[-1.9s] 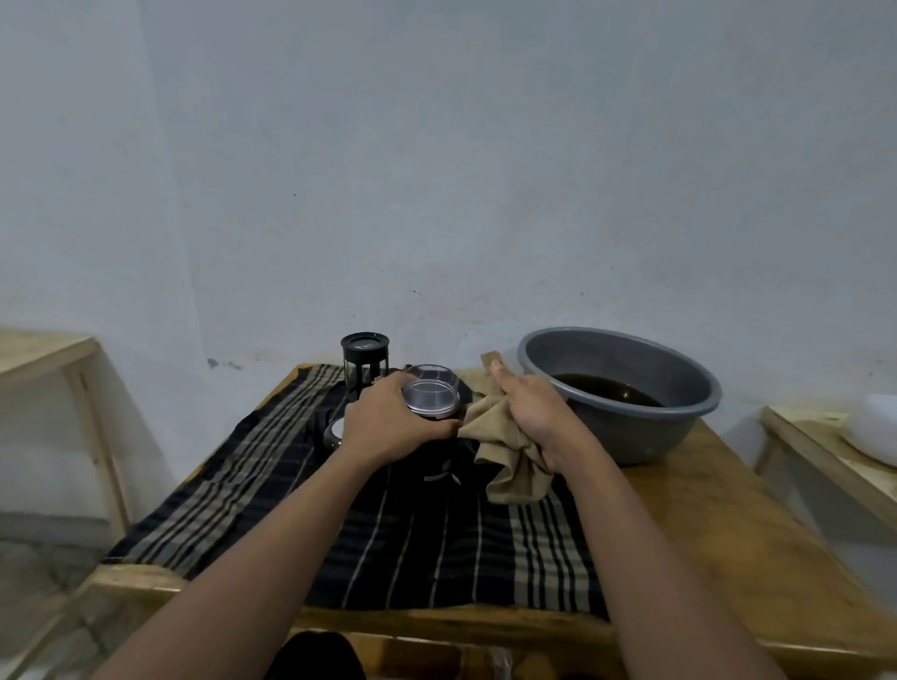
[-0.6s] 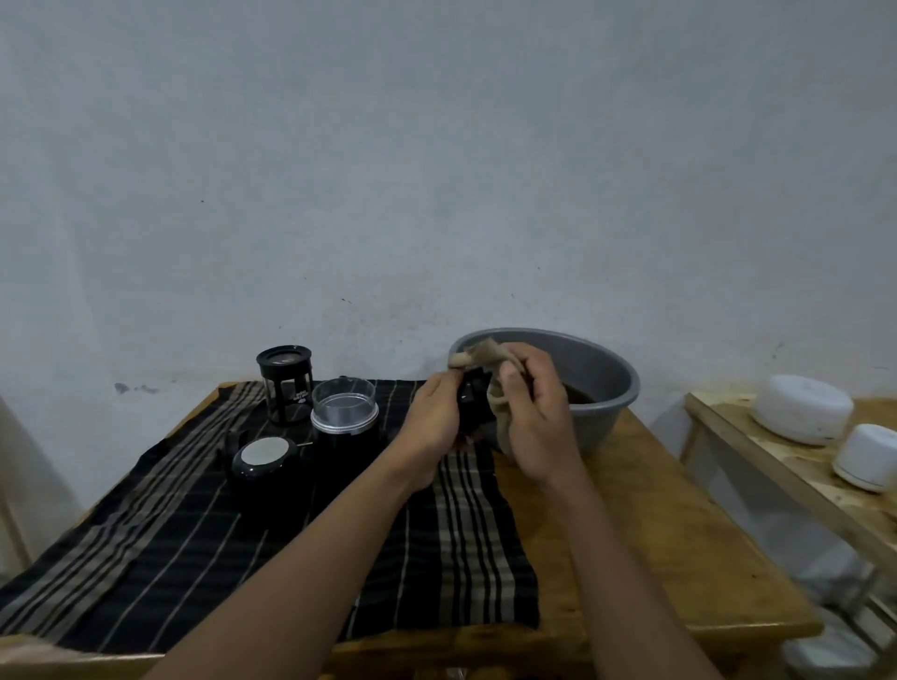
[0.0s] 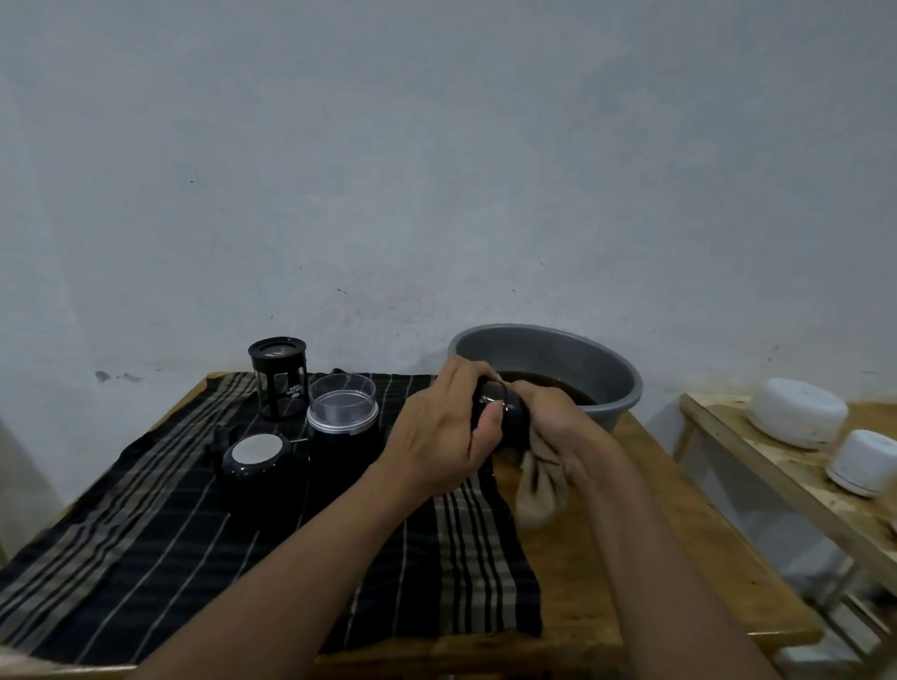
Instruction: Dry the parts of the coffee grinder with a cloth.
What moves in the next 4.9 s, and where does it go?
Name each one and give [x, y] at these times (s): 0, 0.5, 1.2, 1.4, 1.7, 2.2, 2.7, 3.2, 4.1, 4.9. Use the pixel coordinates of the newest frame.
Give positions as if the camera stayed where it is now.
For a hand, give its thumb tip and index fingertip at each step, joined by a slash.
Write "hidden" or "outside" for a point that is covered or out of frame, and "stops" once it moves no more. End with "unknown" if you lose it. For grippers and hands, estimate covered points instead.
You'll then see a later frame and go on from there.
tan cloth: [541, 484] [471, 355] [472, 366] [483, 377] [495, 362] [461, 355] [496, 393] [480, 433] [479, 434] [512, 407]
small black cup: [500, 414] [482, 415] [457, 408] [482, 424] [471, 400] [467, 400] [469, 395] [466, 400] [465, 377] [476, 390]
left hand: [498, 393]/[492, 373] [471, 369]/[478, 389] [489, 417]/[482, 393] [506, 447]/[504, 399] [497, 393]/[493, 374] [458, 370]/[477, 392] [451, 354]/[469, 385] [460, 357]/[463, 390] [462, 342]/[464, 359] [519, 412]/[475, 365]
right hand: [504, 384]/[484, 406] [501, 342]/[477, 374] [493, 364]/[460, 376] [506, 369]/[467, 382] [520, 371]/[486, 366] [487, 363]/[470, 348] [480, 397]/[470, 409] [470, 458]/[447, 415] [476, 412]/[446, 392] [523, 376]/[489, 375]

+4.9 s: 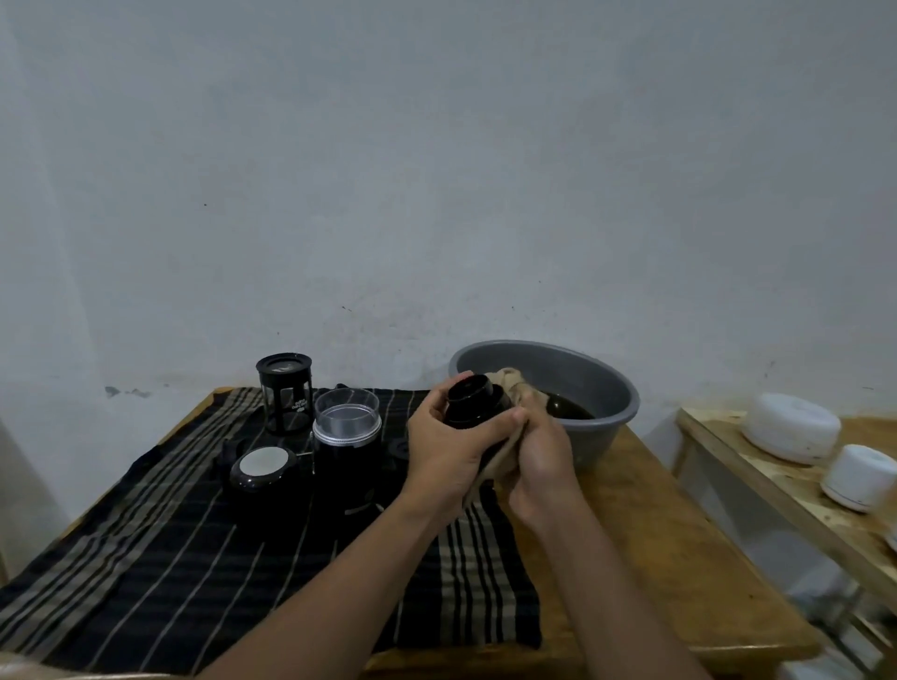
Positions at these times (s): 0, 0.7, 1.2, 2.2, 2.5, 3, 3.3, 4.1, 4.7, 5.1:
tan cloth: [510, 421] [507, 434] [518, 482] [505, 518] [523, 501] [531, 482] [554, 428] [534, 373] [565, 422] [553, 347]
small black cup: [475, 404] [479, 434] [474, 486] [457, 514] [452, 522] stops
black filter capsule with flip lid: [398, 451] [398, 451] [398, 451] hidden hidden hidden [484, 374] [514, 397] [543, 379] [540, 379]
left hand: [517, 426]/[475, 380] [523, 467]/[482, 379] [497, 441]/[466, 459] [466, 435]/[444, 423] [417, 460]/[421, 454] [421, 420]/[426, 408] [492, 364]/[480, 360] [526, 353]/[538, 404] [569, 381]/[544, 374] [544, 326]/[541, 395]
right hand: [521, 390]/[488, 390] [486, 421]/[466, 413] [528, 425]/[503, 446] [488, 446]/[497, 483] [521, 427]/[517, 468] [535, 411]/[521, 442] [594, 368]/[568, 390] [555, 339]/[549, 357] [565, 333]/[548, 372] [570, 330]/[557, 353]

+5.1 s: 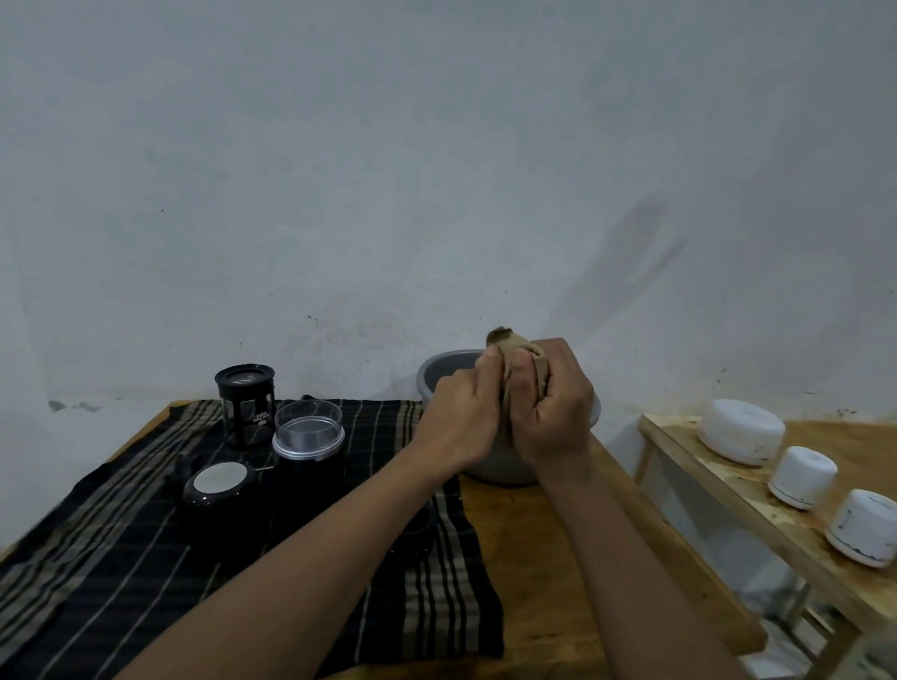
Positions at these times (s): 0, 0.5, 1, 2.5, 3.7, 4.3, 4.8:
tan cloth: [513, 358] [506, 360] [503, 447] [492, 376] [485, 419] [486, 447] [511, 470]
black filter capsule with flip lid: [502, 388] [498, 388] [495, 387] hidden hidden [457, 404] [467, 424]
left hand: [503, 337]/[504, 404] [499, 343]/[487, 409] [520, 384]/[482, 411] [481, 371]/[499, 444] [504, 432]/[507, 380] [476, 421]/[432, 333] [474, 448]/[458, 358]
right hand: [528, 341]/[518, 363] [532, 324]/[518, 351] [519, 353]/[492, 394] [491, 372]/[485, 389] [477, 394]/[460, 403] [489, 404]/[492, 428] [467, 441]/[471, 402]

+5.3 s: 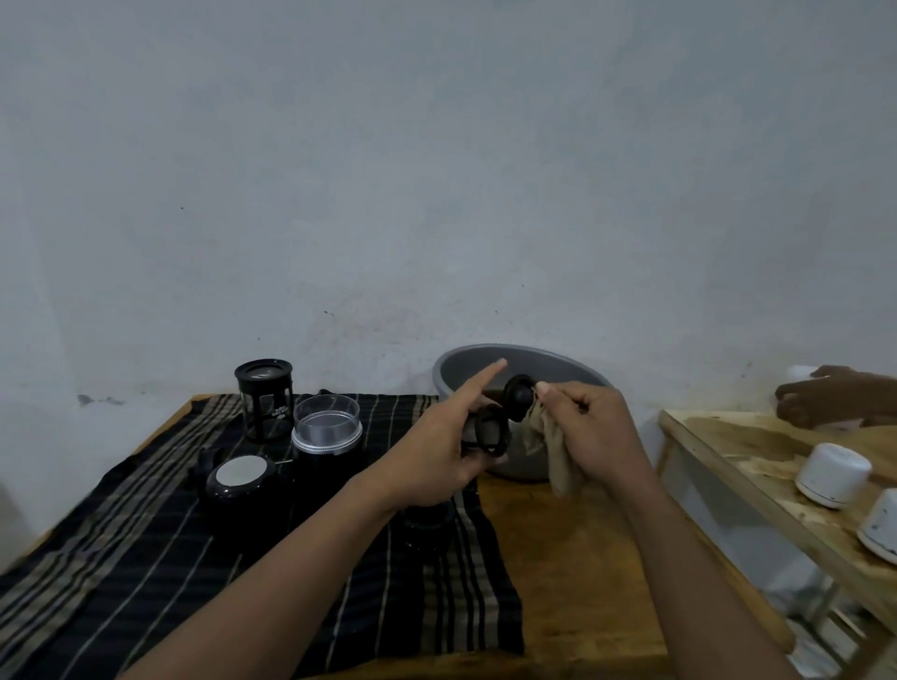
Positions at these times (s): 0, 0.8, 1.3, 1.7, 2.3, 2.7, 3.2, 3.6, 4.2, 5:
tan cloth: [552, 449] [500, 493] [517, 495] [550, 446] [505, 516] [507, 509] [472, 512] [477, 525] [473, 528] [415, 406]
black filter capsule with flip lid: [493, 425] [510, 434] [478, 422] [454, 413] [444, 449] [430, 457] [425, 491] [428, 508] [430, 514] [414, 515]
left hand: [502, 453]/[505, 360] [488, 435]/[536, 391] [482, 441]/[520, 390] [482, 436]/[460, 368] [461, 482]/[449, 421] [442, 478]/[426, 418] [421, 510]/[433, 469] [444, 534]/[417, 491] [446, 540]/[415, 502] [278, 491]/[243, 439]
right hand: [539, 384]/[530, 408] [500, 462]/[492, 470] [508, 442]/[487, 459] [548, 377]/[521, 417] [439, 434]/[451, 470] [450, 429]/[453, 458] [458, 471]/[444, 474] [472, 493]/[452, 495] [464, 492]/[441, 486] [413, 369]/[432, 345]

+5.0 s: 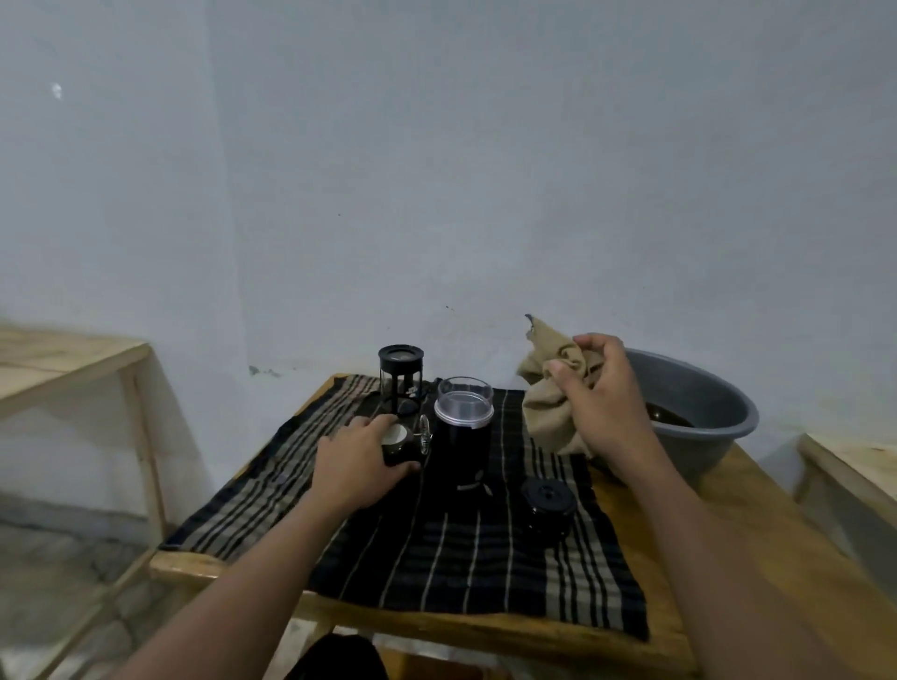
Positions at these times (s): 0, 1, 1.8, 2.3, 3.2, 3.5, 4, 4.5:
tan cloth: [555, 393] [347, 414] [348, 399] [309, 339] [337, 314] [331, 310] [292, 343] [371, 362]
smoky translucent jar: [394, 451] [311, 379] [289, 366] [307, 384] [332, 387] [321, 396] [322, 386] [314, 370]
left hand: [420, 458]/[391, 411] [333, 360]/[327, 357] [293, 327]/[319, 345] [307, 351]/[327, 365] [318, 315]/[345, 369] [325, 314]/[350, 377] [367, 405]/[361, 377] [346, 373]/[342, 338]
right hand: [556, 358]/[574, 338] [326, 437]/[311, 427] [351, 394]/[332, 364] [308, 365]/[321, 317] [364, 304]/[328, 322] [346, 319]/[326, 322] [318, 358]/[293, 344] [357, 327]/[325, 342]

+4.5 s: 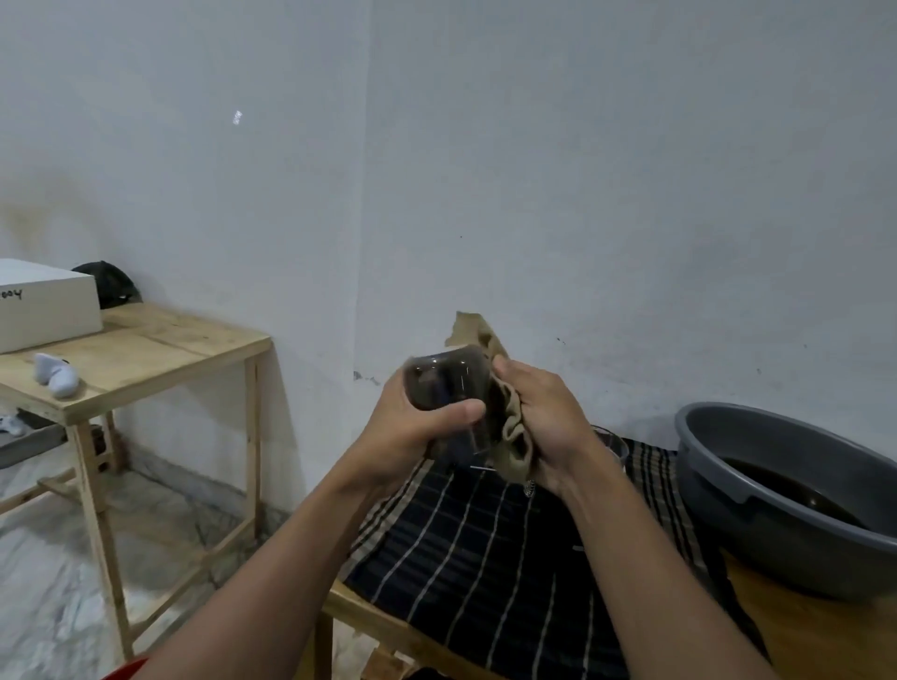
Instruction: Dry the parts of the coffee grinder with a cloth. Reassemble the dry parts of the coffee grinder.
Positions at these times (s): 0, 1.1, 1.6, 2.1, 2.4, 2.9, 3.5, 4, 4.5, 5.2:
tan cloth: [505, 400] [472, 362] [464, 368] [467, 358] [483, 380] [488, 497] [533, 419] [800, 572] [832, 620] outside
black grinder body with clear top: [614, 449] [614, 449] [614, 449] [614, 449] [614, 449] [614, 449] [614, 449] [697, 596] [671, 547] [704, 495]
small black cup: [686, 607] [686, 607] [686, 607] [686, 607] [686, 607] [686, 607] [686, 607] [686, 607] [686, 607] [687, 528]
smoky translucent jar: [454, 404] [467, 443] [467, 446] [452, 426] [464, 444] [436, 486] [437, 506] stops
left hand: [488, 412]/[479, 371] [484, 385]/[479, 393] [478, 385]/[501, 428] [459, 363]/[457, 377] [462, 375]/[451, 383] [468, 499]/[429, 440] [472, 511]/[426, 464] [636, 502]/[549, 420] [628, 503]/[566, 457] [581, 399]/[597, 428]
right hand: [494, 361]/[459, 372] [485, 366]/[458, 382] [483, 367]/[457, 368] [473, 378]/[454, 356] [492, 380]/[476, 412] [480, 446]/[472, 479] [526, 392]/[511, 406] [798, 554]/[772, 556] [730, 586]/[734, 555] [636, 547]/[681, 488]

